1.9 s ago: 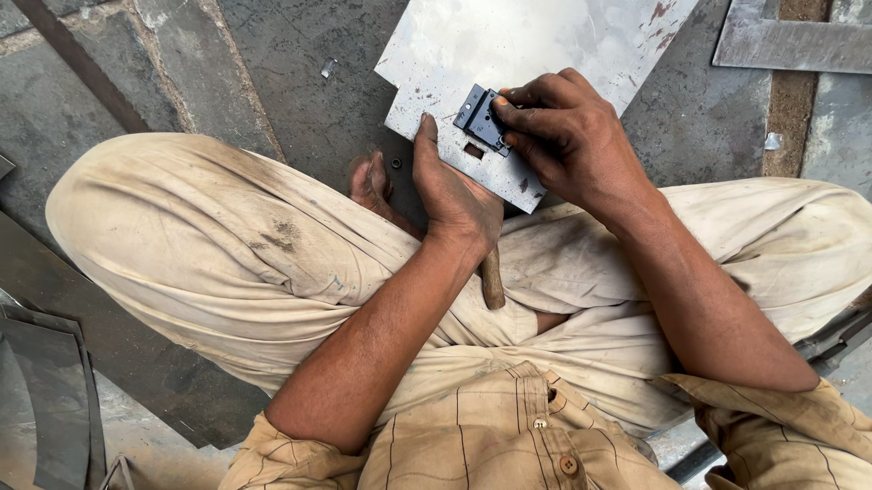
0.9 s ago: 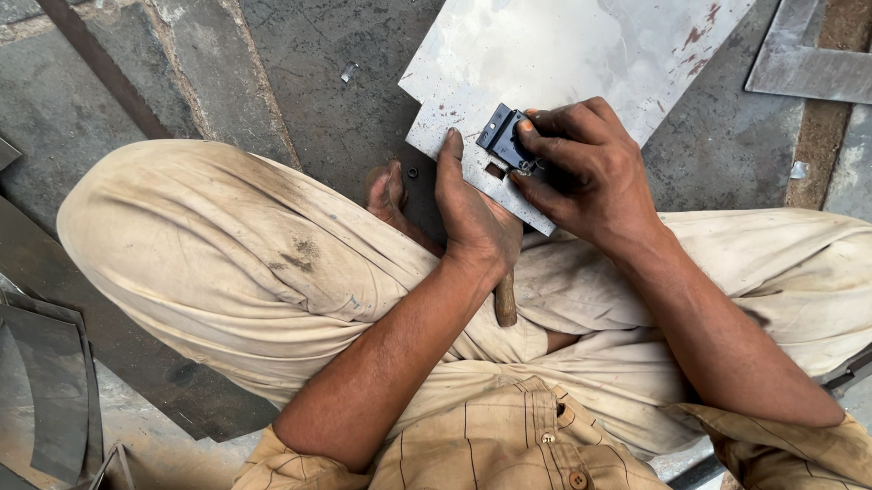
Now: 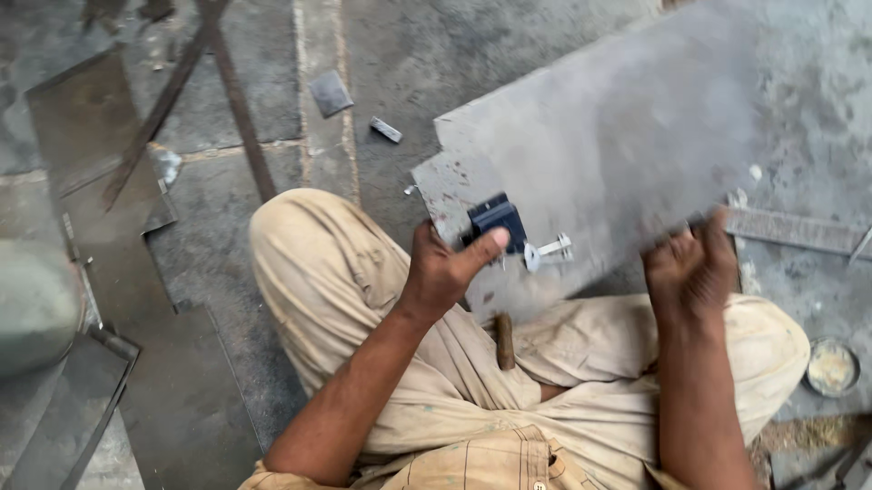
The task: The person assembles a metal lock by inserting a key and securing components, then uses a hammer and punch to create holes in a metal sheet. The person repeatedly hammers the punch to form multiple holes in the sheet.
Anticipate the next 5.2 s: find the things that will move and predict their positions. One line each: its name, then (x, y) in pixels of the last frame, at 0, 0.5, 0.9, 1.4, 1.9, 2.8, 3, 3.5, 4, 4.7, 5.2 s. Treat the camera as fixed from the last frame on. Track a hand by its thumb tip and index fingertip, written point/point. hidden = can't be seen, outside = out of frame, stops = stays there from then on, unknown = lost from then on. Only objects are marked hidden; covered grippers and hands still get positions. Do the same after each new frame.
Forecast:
notched metal sheet: (593, 163) (646, 263) (662, 288) (670, 289) (648, 297) (609, 281) (606, 281) (622, 288) (382, 147) (504, 143) (536, 228)
dark blue lock with keys: (497, 225) (489, 307) (505, 316) (512, 302) (524, 304) (514, 300) (513, 302) (503, 303) (337, 165) (422, 203) (468, 240)
thin steel nail: hidden hidden hidden hidden hidden hidden hidden hidden (843, 253) (843, 253) (831, 235)
left hand: (500, 240)/(497, 229) (484, 329)/(495, 294) (501, 333)/(514, 306) (511, 313)/(521, 297) (523, 315)/(526, 297) (516, 312)/(520, 301) (513, 312)/(518, 299) (504, 310)/(512, 290) (330, 178)/(324, 153) (423, 206)/(405, 165) (468, 242)/(461, 224)
right hand: (723, 213)/(697, 191) (806, 381)/(775, 348) (801, 423)/(806, 378) (766, 403)/(777, 379) (569, 365)/(595, 311) (517, 324)/(533, 284) (516, 327)/(532, 287) (524, 332)/(549, 282) (609, 299)/(612, 286) (681, 221)/(684, 220) (820, 250)/(823, 243)

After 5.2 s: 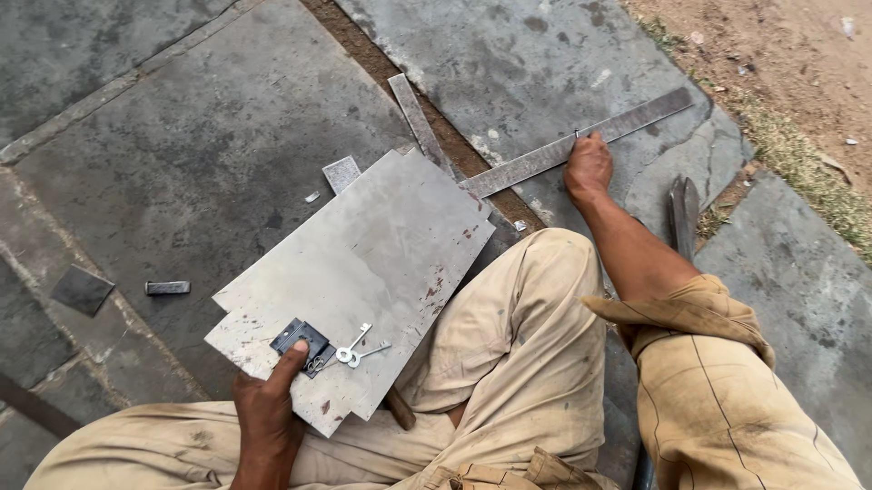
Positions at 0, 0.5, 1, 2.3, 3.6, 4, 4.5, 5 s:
notched metal sheet: (357, 286) (369, 270) (361, 281) (181, 352) (180, 336) (174, 340) (227, 303) (312, 284)
dark blue lock with keys: (301, 343) (299, 347) (297, 349) (299, 339) (298, 331) (294, 330) (300, 327) (310, 299)
thin steel nail: (576, 135) (670, 207) (651, 223) (340, 338) (285, 305) (286, 296) hidden hidden
left hand: (299, 347)/(286, 332) (300, 351)/(278, 326) (296, 353)/(278, 331) (303, 340)/(306, 341) (304, 331)/(305, 325) (301, 330)/(303, 321) (259, 320)/(296, 318) (254, 307)/(300, 332)
right hand: (579, 149)/(577, 142) (655, 207)/(658, 201) (638, 219)/(642, 221) (333, 352)/(332, 346) (279, 317)/(276, 309) (279, 311)/(279, 305) (295, 360)/(326, 308) (323, 288)/(332, 307)

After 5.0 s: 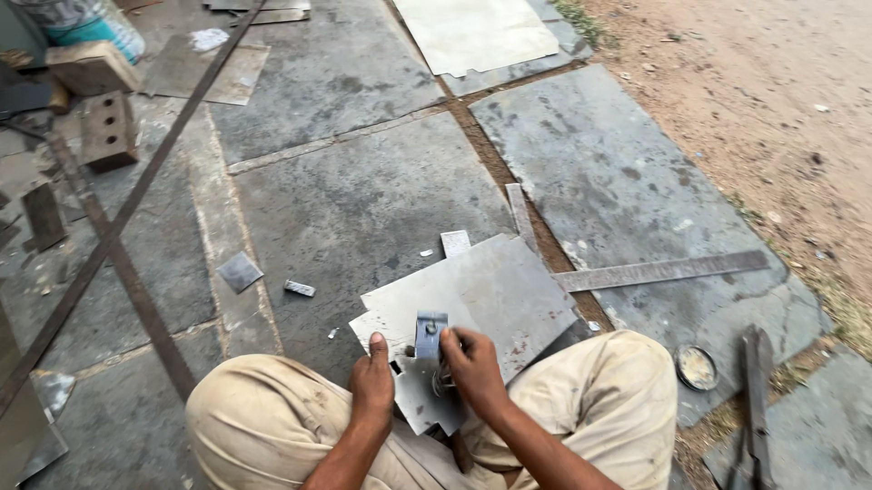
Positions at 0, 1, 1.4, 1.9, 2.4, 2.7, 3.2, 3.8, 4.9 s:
notched metal sheet: (470, 316) (403, 219) (400, 212) (410, 203) (417, 213) (425, 214) (410, 218) (419, 215) (419, 215)
dark blue lock with keys: (431, 338) (608, 308) (625, 301) stops
wooden-handled hammer: (464, 462) (464, 462) (464, 462) (464, 462) (464, 462) (432, 392) (475, 366) (574, 324) (549, 334)
thick tapered steel punch: hidden (471, 359) (471, 359) (471, 359) (471, 359) (471, 359) (471, 359) hidden (388, 259)
left hand: (375, 334)/(394, 369) (371, 258)/(393, 257) (388, 262)/(387, 260) (398, 261)/(398, 252) (403, 282)/(404, 287) (414, 277)/(403, 296) (423, 270)/(417, 283) (478, 338)/(468, 336) (396, 257)/(372, 252)
right hand: (443, 331)/(441, 351) (611, 274)/(613, 293) (449, 299)/(493, 273) (439, 287)/(433, 266) (448, 351)/(464, 340) (419, 400)/(440, 388) (467, 358)/(473, 367) (525, 315)/(526, 313) (514, 335)/(512, 333)

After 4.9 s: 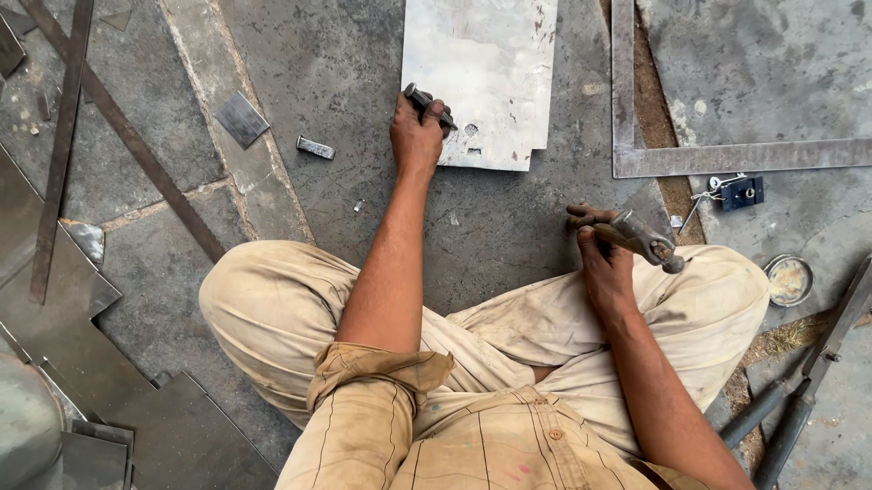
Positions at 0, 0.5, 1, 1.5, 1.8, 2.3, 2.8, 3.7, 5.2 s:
wooden-handled hammer: (632, 238) (666, 219) outside (510, 188) (607, 252) (600, 249) (603, 249) hidden (519, 331)
thick tapered steel punch: (429, 108) (430, 104) (460, 103) (469, 111) (460, 105) (467, 112) (470, 108) (503, 112) (550, 259)
left hand: (440, 100)/(408, 88) (442, 92)/(425, 91) (476, 105)/(456, 94) (471, 105)/(463, 95) (480, 102)/(459, 93) (486, 113)/(475, 105) (489, 112)/(479, 104) (512, 118)/(499, 103) (448, 227)/(419, 217)
right hand: (582, 227)/(580, 224) (612, 254)/(600, 243) (738, 230)/(728, 218) (523, 234)/(540, 242) (593, 296)/(588, 312) (590, 295)/(584, 316) (591, 294)/(584, 315) (831, 339)/(811, 304) (635, 201)/(645, 193)

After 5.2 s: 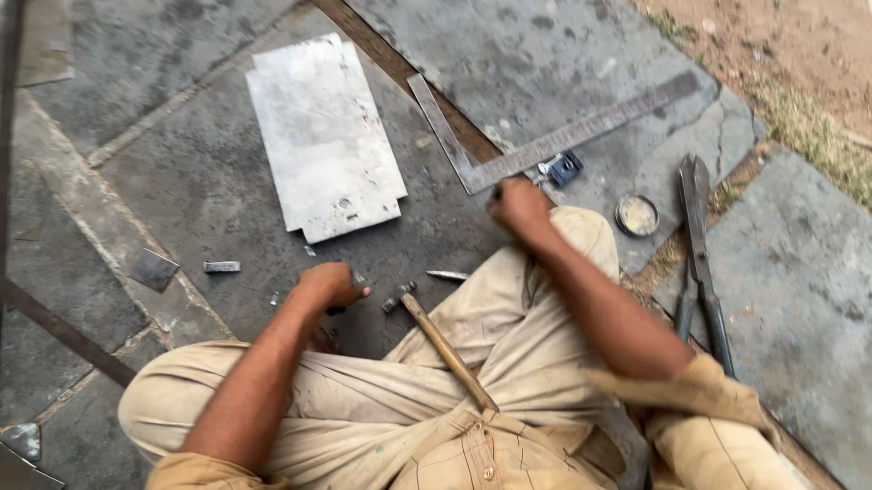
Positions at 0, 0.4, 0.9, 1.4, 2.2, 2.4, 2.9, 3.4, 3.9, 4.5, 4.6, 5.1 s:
thin steel nail: hidden hidden hidden hidden (512, 175) (515, 173) (508, 174) hidden hidden (391, 200) (391, 198) (391, 191)
left hand: (367, 291)/(342, 294) (331, 234)/(328, 263) (341, 224)/(350, 231) (339, 224)/(344, 234) (294, 203)/(284, 212) (292, 205)/(288, 213) (293, 207)/(288, 213) (291, 203)/(288, 215) (290, 208)/(290, 220) (289, 210)/(289, 215) stops
right hand: (489, 203)/(495, 196) (522, 176)/(532, 167) (515, 189)/(542, 167) (500, 192)/(511, 184) (509, 182)/(510, 163) (507, 182)/(509, 163) (499, 174)/(495, 159) (476, 175)/(468, 173) (387, 191)/(385, 186) (389, 189)/(385, 187) (384, 185)/(381, 183) (376, 190)/(381, 186)

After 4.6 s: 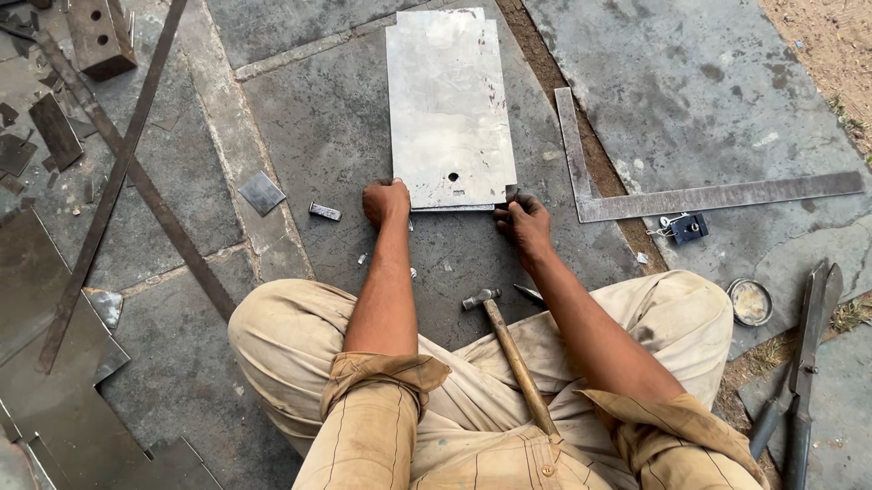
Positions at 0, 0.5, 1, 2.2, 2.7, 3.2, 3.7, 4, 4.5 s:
wooden-handled hammer: (515, 359) (515, 359) (515, 359) (515, 359) (515, 359) (515, 359) (527, 360) (520, 297) (525, 137)
thin steel nail: (507, 203) (508, 196) (508, 197) hidden (536, 231) (466, 168) (437, 165) (434, 169) (442, 167)
left hand: (398, 178)/(396, 183) (398, 176)/(394, 182) (398, 178)/(395, 183) (422, 153)/(407, 153) (548, 219)/(545, 213) (475, 157)/(476, 158) (439, 146)/(437, 149) (441, 154)/(441, 156) (447, 161)/(443, 165)
right hand: (506, 188)/(502, 185) (495, 190)/(499, 187) (498, 193)/(501, 189) (538, 206)/(533, 202) (536, 215)/(533, 221) (504, 235)/(506, 238) (490, 336)/(507, 307) (500, 330)/(507, 315) (521, 255)/(531, 231)

